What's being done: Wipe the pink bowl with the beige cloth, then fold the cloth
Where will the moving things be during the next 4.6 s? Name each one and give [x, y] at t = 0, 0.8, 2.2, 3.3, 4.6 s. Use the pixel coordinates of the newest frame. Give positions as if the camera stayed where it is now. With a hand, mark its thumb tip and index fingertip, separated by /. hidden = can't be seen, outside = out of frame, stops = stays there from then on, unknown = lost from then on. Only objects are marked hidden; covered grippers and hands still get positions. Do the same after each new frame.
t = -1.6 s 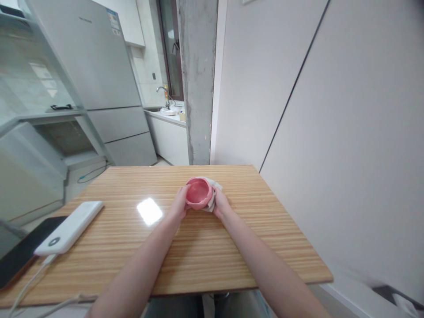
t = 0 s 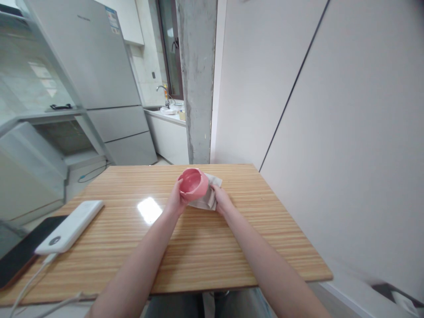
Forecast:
pink bowl: [193, 184] [223, 179] [247, 182] stops
beige cloth: [208, 196] [204, 202] [201, 198] [199, 194] [197, 190]
left hand: [185, 179]/[186, 175] [200, 188]/[201, 188] [203, 205]/[206, 205] [175, 190]/[172, 192] [174, 192]/[170, 192]
right hand: [208, 186]/[205, 184] [232, 178]/[229, 173] [260, 181]/[258, 178] [221, 194]/[221, 182] [227, 195]/[225, 191]

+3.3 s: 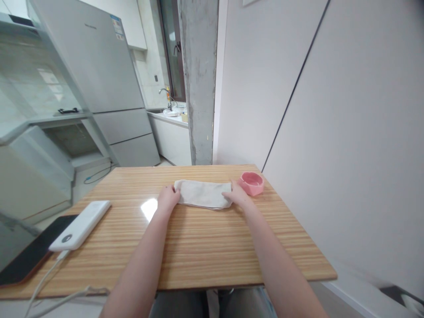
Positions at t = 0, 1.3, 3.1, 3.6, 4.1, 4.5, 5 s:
pink bowl: [252, 183] [252, 183] [252, 183] [252, 183] [252, 183] [250, 183] [239, 176]
beige cloth: [203, 194] [201, 191] [268, 220] [275, 221] stops
left hand: [180, 190]/[177, 192] [178, 192]/[174, 192] [209, 195]/[207, 202] [205, 205]/[209, 203] [206, 204]/[209, 201] [207, 201]/[206, 204] [206, 197]/[207, 195]
right hand: [224, 194]/[224, 183] [231, 195]/[228, 191] [268, 219]/[266, 215] [203, 205]/[191, 197] [204, 205]/[192, 198] [241, 179]/[246, 170] [232, 183]/[233, 182]

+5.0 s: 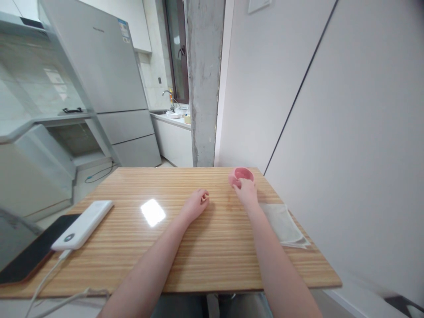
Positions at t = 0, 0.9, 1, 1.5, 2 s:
pink bowl: [242, 178] [157, 178] [146, 183] [145, 186] [145, 187]
beige cloth: [281, 224] [281, 224] [281, 224] [281, 224] [256, 219]
left hand: [208, 199]/[209, 196] [168, 184]/[165, 183] [159, 186]/[154, 185] [163, 185]/[155, 177] [218, 208]/[218, 202]
right hand: [234, 185]/[236, 184] [209, 195]/[208, 182] [209, 195]/[207, 182] [228, 188]/[227, 186] [229, 201]/[227, 199]

